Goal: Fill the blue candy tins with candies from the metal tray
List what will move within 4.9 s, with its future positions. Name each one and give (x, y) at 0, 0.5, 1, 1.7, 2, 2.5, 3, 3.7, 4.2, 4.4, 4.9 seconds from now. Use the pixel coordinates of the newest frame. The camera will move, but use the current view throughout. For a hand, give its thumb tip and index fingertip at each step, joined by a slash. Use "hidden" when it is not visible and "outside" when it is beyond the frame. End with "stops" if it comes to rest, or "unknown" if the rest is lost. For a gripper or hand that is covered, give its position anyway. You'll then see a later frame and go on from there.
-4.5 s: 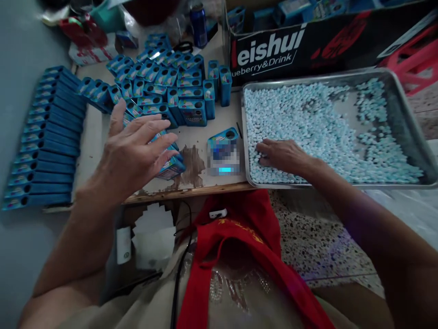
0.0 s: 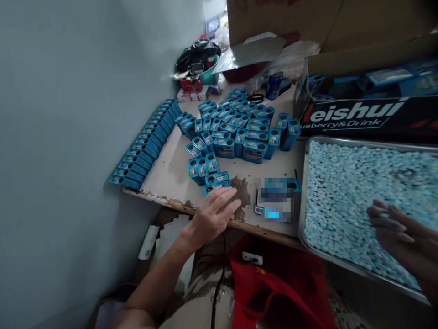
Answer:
blue candy tin: (281, 188) (281, 188) (281, 188) (281, 188) (281, 188) (281, 188) (281, 188) (288, 181) stops
handful of pale blue candies: hidden (361, 209) (349, 198) (307, 177) (307, 176) (300, 173) (299, 177) hidden hidden hidden hidden
left hand: (230, 207)/(242, 204) (226, 216)/(240, 212) (233, 214)/(243, 209) (250, 201)/(258, 186) (250, 200)/(257, 181) (252, 200)/(261, 190) (253, 195)/(259, 185) (287, 175)/(289, 175) (278, 171)/(277, 172) (261, 170)/(261, 168) (252, 177)/(255, 174)

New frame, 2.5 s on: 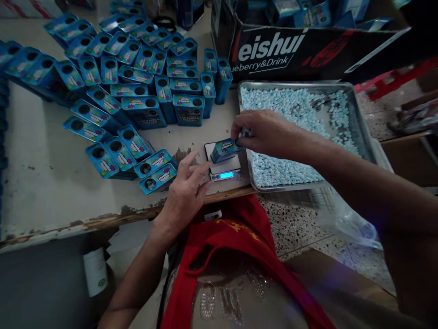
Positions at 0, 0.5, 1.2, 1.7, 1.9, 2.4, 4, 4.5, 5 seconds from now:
blue candy tin: (226, 149) (226, 149) (233, 145) (231, 146) (231, 146) (231, 146) (225, 146) (46, 192) (14, 213)
left hand: (206, 179)/(212, 164) (206, 173)/(210, 160) (232, 138)/(233, 138) (226, 138)/(224, 139) (207, 142)/(207, 140) (199, 154)/(201, 149) (228, 158)/(224, 134) (39, 217)/(11, 194) unknown
right hand: (235, 142)/(231, 144) (241, 144)/(232, 143) (271, 144)/(270, 142) (266, 165)/(258, 155) (266, 158)/(261, 155) (259, 136)/(263, 139) (271, 156)/(268, 157) unknown

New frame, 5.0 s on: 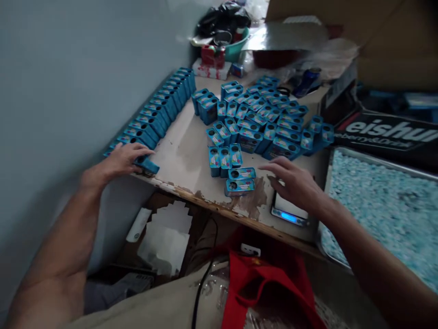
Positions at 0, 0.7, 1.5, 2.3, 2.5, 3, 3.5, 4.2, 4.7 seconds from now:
blue candy tin: (167, 156) (144, 159) stops
blue candy tin: (240, 187) (241, 182) (315, 191) (315, 191) (315, 191) (315, 191) (351, 198) (319, 184) (317, 194)
handful of pale blue candies: hidden hidden hidden (406, 225) (408, 219) (391, 213) (354, 208) (370, 210) hidden
right hand: (272, 177)/(258, 173) (225, 193)/(228, 191) (328, 188)/(333, 179) (403, 210)/(400, 213) (416, 204)/(395, 214) (379, 198)/(384, 207) (377, 192)/(352, 195) (374, 206)/(365, 197) (366, 211)/(365, 206)

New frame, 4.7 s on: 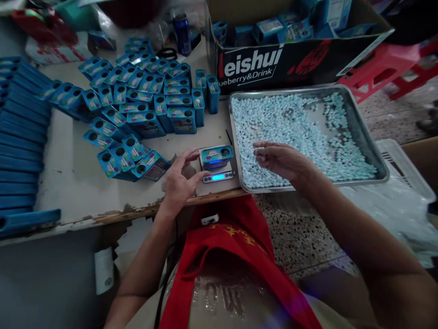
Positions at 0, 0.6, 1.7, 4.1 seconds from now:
blue candy tin: (216, 157) (216, 157) (230, 158) (38, 205)
left hand: (211, 170)/(198, 150) (188, 163)/(180, 146) (226, 165)/(233, 153) (159, 176)/(146, 162)
right hand: (253, 152)/(254, 147) (230, 143)/(241, 144) (246, 141)/(244, 143) (275, 127)/(270, 134)

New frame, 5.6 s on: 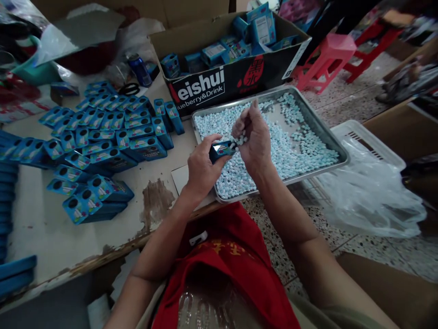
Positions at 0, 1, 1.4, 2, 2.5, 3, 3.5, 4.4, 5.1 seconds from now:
blue candy tin: (222, 150) (184, 175) stops
handful of pale blue candies: (240, 139) (236, 158) (222, 161) (200, 157) (198, 159) hidden hidden hidden hidden
left hand: (229, 156)/(222, 138) (189, 180)/(172, 166) (143, 195)/(128, 190) (145, 204)/(132, 196) (151, 205)/(141, 195) (157, 205)/(145, 195) (164, 198)/(155, 187) (165, 193)/(158, 180) (172, 181)/(171, 179)
right hand: (228, 97)/(223, 104) (227, 148)/(232, 150) (213, 163)/(216, 159) (196, 170)/(194, 164) (195, 166)/(192, 168) (201, 161)/(196, 163) (232, 167)/(230, 162) (186, 172)/(185, 172) (220, 154)/(227, 152)

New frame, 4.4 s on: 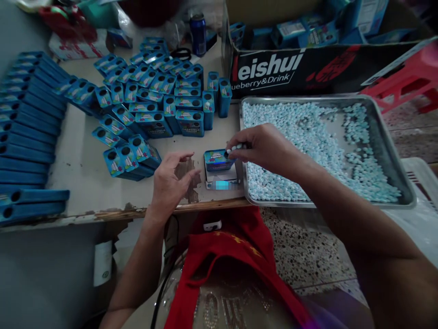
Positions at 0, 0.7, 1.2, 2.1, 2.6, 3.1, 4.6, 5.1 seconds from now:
blue candy tin: (219, 160) (221, 159) (220, 159) (220, 159) (233, 161) (13, 172) (41, 188) (41, 188)
left hand: (196, 170)/(193, 155) (208, 160)/(209, 158) (208, 140)/(205, 142) (182, 173)/(182, 171) (231, 171)/(235, 155) (26, 175)/(7, 155) (127, 208)/(122, 201) (178, 189)/(183, 184)
right hand: (228, 155)/(226, 155) (266, 148)/(272, 148) (245, 149)/(250, 157) (218, 150)/(233, 155) (250, 141)/(259, 147) (213, 165)/(213, 157) (255, 170)/(245, 153) (277, 148)/(287, 157)

